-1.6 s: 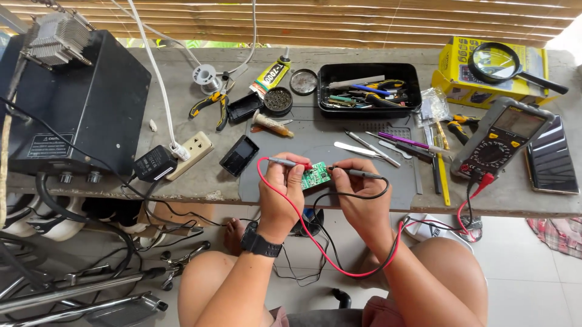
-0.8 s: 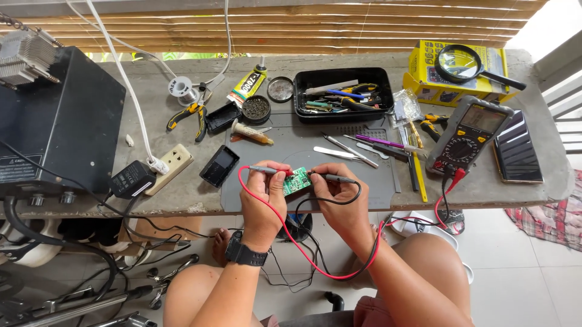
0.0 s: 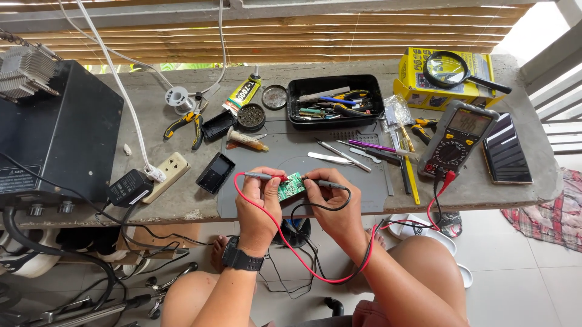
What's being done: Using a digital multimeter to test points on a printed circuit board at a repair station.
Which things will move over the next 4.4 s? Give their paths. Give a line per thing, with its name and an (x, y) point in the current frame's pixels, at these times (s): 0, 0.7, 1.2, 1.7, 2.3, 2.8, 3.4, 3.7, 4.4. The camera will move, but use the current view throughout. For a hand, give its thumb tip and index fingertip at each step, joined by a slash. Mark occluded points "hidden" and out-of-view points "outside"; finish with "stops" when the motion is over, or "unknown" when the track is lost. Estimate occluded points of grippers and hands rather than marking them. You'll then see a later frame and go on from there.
multimeter probe with red lead: (264, 176) (265, 176) (254, 176) (248, 179) (233, 190) (257, 195) stops
left hand: (274, 175)/(278, 174) (274, 174)/(277, 173) (264, 173)/(268, 172) (257, 178)/(260, 174) (240, 191)/(247, 197) (277, 205)/(257, 210) stops

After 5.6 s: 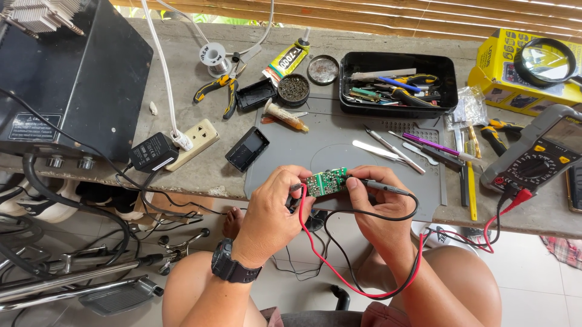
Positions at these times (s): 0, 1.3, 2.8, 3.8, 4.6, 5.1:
multimeter probe with red lead: (296, 187) (294, 188) (291, 186) (293, 277) hidden hidden
multimeter probe with black lead: (377, 185) (382, 181) (379, 187) (385, 176) stops
left hand: (315, 196)/(295, 201) (311, 190)/(295, 201) (306, 190)/(291, 201) (323, 252)/(350, 274) (538, 266)/(533, 276) unknown
right hand: (349, 178)/(353, 175) (354, 180)/(356, 177) (352, 182)/(355, 181) (360, 171)/(360, 170) stops

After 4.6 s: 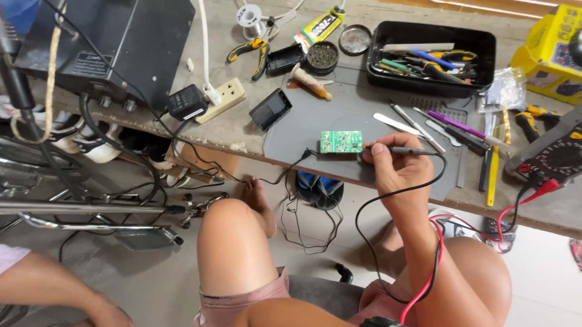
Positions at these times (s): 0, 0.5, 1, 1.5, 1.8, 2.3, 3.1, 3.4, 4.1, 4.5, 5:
multimeter probe with red lead: hidden hidden (300, 151) (312, 145) stops

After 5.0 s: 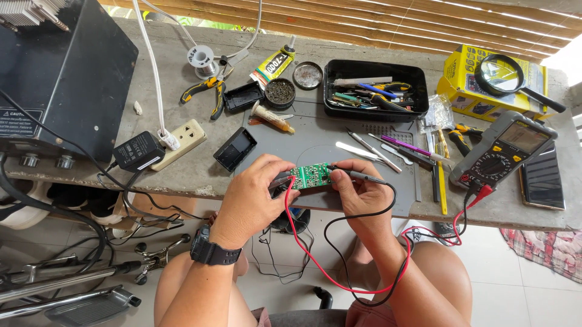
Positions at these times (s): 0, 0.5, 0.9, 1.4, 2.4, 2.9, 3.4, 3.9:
multimeter probe with black lead: (359, 175) (358, 177) (359, 177) (357, 178) (357, 200) (353, 210) (353, 208) (357, 206)
left hand: (293, 192)/(295, 166) (294, 192)/(295, 167) (293, 192)/(295, 166) (294, 192)/(295, 167) (292, 191)/(298, 176) (292, 189)/(298, 183) stops
right hand: (335, 170)/(339, 166) (332, 173)/(335, 166) (334, 173)/(336, 168) (334, 173)/(335, 168) (332, 186)/(335, 184) (329, 192)/(331, 191) stops

